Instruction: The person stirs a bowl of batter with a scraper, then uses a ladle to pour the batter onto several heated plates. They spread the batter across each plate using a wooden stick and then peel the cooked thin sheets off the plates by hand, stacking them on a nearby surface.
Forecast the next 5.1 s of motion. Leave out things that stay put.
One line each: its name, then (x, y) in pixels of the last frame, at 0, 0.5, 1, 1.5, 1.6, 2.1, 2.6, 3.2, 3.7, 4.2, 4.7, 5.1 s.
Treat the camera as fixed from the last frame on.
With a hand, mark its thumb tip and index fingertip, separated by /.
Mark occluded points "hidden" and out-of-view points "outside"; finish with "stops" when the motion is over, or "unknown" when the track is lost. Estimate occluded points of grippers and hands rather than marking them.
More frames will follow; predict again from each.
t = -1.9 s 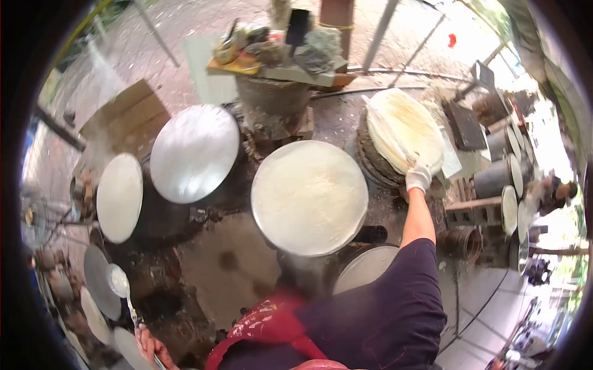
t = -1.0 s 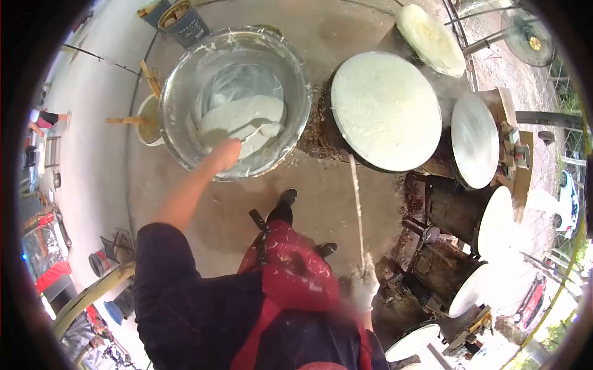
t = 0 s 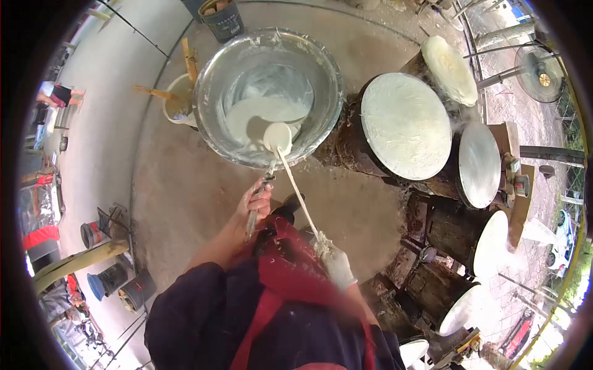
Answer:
metal ladle: (269, 173) (199, 102) (147, 50) (302, 40) (348, 45) (522, 164) (497, 172) (501, 135) (489, 145) (481, 159) (477, 164) (467, 156)
flat wooden spreading stick: (299, 196) (375, 180) (375, 173) (401, 176) (415, 179) (493, 218) (500, 192) (500, 179) (496, 159) (501, 160) (488, 150) (484, 153)
left hand: (258, 179)/(267, 187) (187, 101)/(197, 105) (140, 66)/(159, 70) (285, 55)/(301, 65) (337, 49)/(350, 61) (520, 159)/(520, 169) (496, 178)/(491, 177) (499, 145)/(495, 147) (488, 157)/(484, 160) (482, 170)/(478, 175) (477, 177)/(475, 182) (467, 169)/(463, 171)
right hand: (318, 250)/(320, 240) (361, 245)/(369, 231) (364, 227)/(374, 216) (388, 231)/(396, 221) (401, 232)/(408, 222) (478, 249)/(480, 243) (490, 213)/(489, 214) (494, 194)/(491, 193) (497, 187)/(491, 185) (500, 184)/(495, 182) (496, 180)/(493, 176) (496, 178)/(491, 174)

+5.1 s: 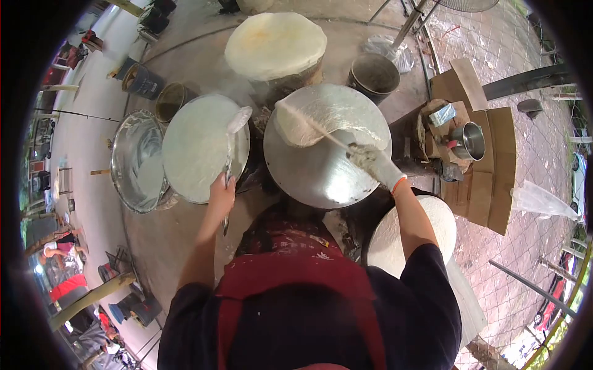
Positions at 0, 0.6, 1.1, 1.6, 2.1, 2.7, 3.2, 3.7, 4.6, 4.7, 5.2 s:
metal ladle: (229, 162) (248, 187) (183, 161) (175, 184) (210, 212) (224, 215) (235, 207) (253, 197) (274, 172) (273, 171) (287, 190)
flat wooden spreading stick: (317, 127) (309, 168) (263, 138) (273, 162) (322, 186) (369, 141) (376, 182) (355, 176) (314, 178) (336, 194) (290, 199)
left hand: (232, 178)/(230, 182) (238, 204)/(233, 204) (183, 184)/(184, 186) (177, 202)/(178, 208) (213, 230)/(216, 234) (229, 233)/(229, 237) (239, 230)/(239, 234) (255, 215)/(252, 222) (277, 180)/(275, 184) (277, 179)/(276, 183) (271, 193)/(275, 208)
right hand: (362, 154)/(355, 150) (355, 189)/(350, 185) (254, 175)/(255, 178) (274, 202)/(280, 207) (323, 220)/(330, 226) (379, 182)/(393, 181) (358, 219)/(353, 216) (362, 220)/(357, 213) (312, 226)/(315, 219) (315, 231)/(317, 222) (295, 240)/(297, 234)

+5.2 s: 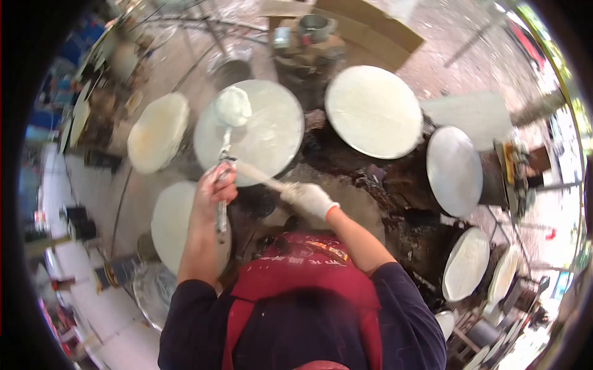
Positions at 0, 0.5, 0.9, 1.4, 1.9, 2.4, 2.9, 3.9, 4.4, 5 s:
metal ladle: (225, 150) (477, 175) (483, 181) (469, 119) (441, 127) (442, 146) (432, 154) (428, 190) (419, 142) (439, 161)
flat wooden spreading stick: (255, 174) (478, 208) (478, 200) (482, 189) (471, 169) (467, 164) (475, 160) (473, 192) (450, 178) (461, 195)
left hand: (220, 164)/(232, 168) (471, 176)/(471, 186) (484, 188)/(479, 190) (464, 135)/(463, 137) (440, 141)/(438, 144) (442, 159)/(440, 164) (433, 165)/(432, 169) (421, 198)/(417, 194) (415, 159)/(414, 162) (437, 177)/(433, 182)
right hand: (291, 193)/(290, 190) (462, 241)/(463, 236) (466, 222)/(467, 223) (469, 204)/(468, 202) (467, 196)/(466, 192) (473, 196)/(471, 192) (478, 193)/(476, 186) (468, 223)/(462, 220) (436, 191)/(427, 196) (450, 215)/(444, 218)

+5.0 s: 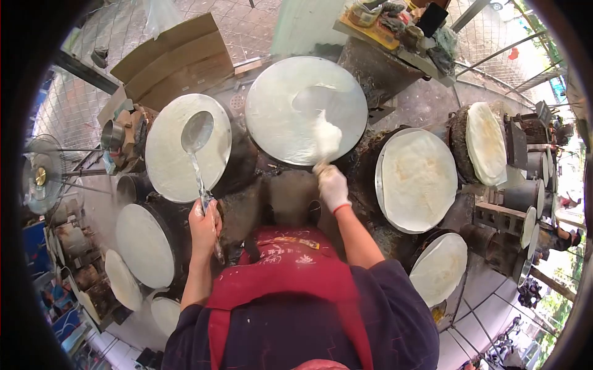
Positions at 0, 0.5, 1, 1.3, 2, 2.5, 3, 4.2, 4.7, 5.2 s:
metal ladle: (201, 183) (234, 182) (233, 191) (228, 182) (234, 164) (253, 161) (286, 143) (287, 127) (353, 170) (390, 170)
flat wooden spreading stick: (321, 134) (321, 139) (338, 61) (365, 121) (333, 122) (344, 122) (314, 154) (309, 166) (466, 207) (506, 193)
thin round cooked sheet: (418, 179) (418, 179) (418, 179) (418, 179) (418, 179) (418, 179) (418, 179) (418, 179) (416, 182) (444, 197)
left hand: (212, 199)/(216, 205) (247, 196)/(249, 205) (247, 203)/(249, 210) (242, 195)/(244, 201) (248, 182)/(248, 192) (264, 173)/(263, 182) (292, 147)/(293, 151) (272, 137)/(278, 146) (333, 174)/(348, 184) (376, 172)/(385, 182)
right hand: (320, 170)/(322, 175) (350, 170)/(354, 164) (354, 88)/(362, 81) (364, 155)/(359, 153) (355, 156)/(351, 151) (362, 146)/(358, 143) (326, 187)/(324, 182) (331, 204)/(330, 198) (444, 229)/(454, 227) (476, 224)/(483, 219)

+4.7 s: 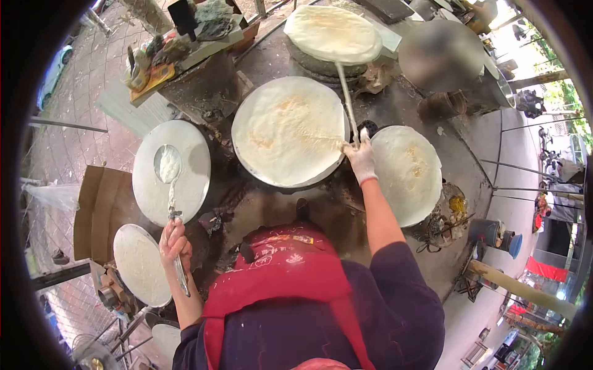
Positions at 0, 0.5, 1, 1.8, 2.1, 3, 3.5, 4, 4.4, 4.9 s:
metal ladle: (172, 208) (191, 180) (264, 160) (287, 183) (211, 205) (221, 302) outside outside outside outside
flat wooden spreading stick: (347, 104) (348, 50) (462, 165) (461, 159) (458, 80) (281, 45) (272, 81) (295, 366) (313, 366) (351, 366)
thin round cooked sheet: (290, 131) (301, 123) (396, 174) (399, 175) (422, 156) (331, 31) stops
left hand: (165, 224)/(174, 221) (181, 195)/(194, 193) (250, 173)/(265, 175) (272, 199)/(289, 200) (207, 222)/(218, 220) (231, 319)/(235, 313) outside outside outside outside
right hand: (345, 144)/(360, 130) (353, 110)/(360, 97) (439, 198)/(443, 190) (443, 196)/(446, 192) (464, 141)/(468, 133) (327, 48)/(323, 41) (311, 112)/(306, 97) (323, 359)/(309, 358) (339, 364)/(330, 361) (363, 359)/(358, 355)

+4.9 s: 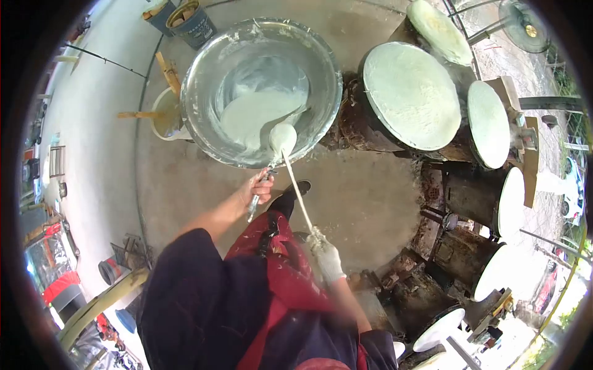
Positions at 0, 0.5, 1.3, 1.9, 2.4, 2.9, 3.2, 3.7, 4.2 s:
metal ladle: (270, 169) (199, 193) (423, 160) outside outside outside (423, 363) (422, 361) (419, 359)
flat wooden spreading stick: (297, 191) (303, 215) (412, 260) outside outside outside outside outside (378, 366)
left hand: (264, 169)/(269, 179) (180, 189)/(196, 210) (409, 167)/(396, 193) outside outside/(370, 368) (411, 368)/(411, 367) (420, 361)/(418, 360) (417, 360)/(416, 358) (413, 359)/(411, 358)
right hand: (314, 241)/(316, 233) (323, 286)/(329, 270) (378, 300)/(382, 290) (321, 365)/(322, 366) (340, 367)/(335, 368) (357, 366)/(353, 364) (350, 369)/(347, 369) (354, 369)/(354, 366) (358, 369)/(360, 367)

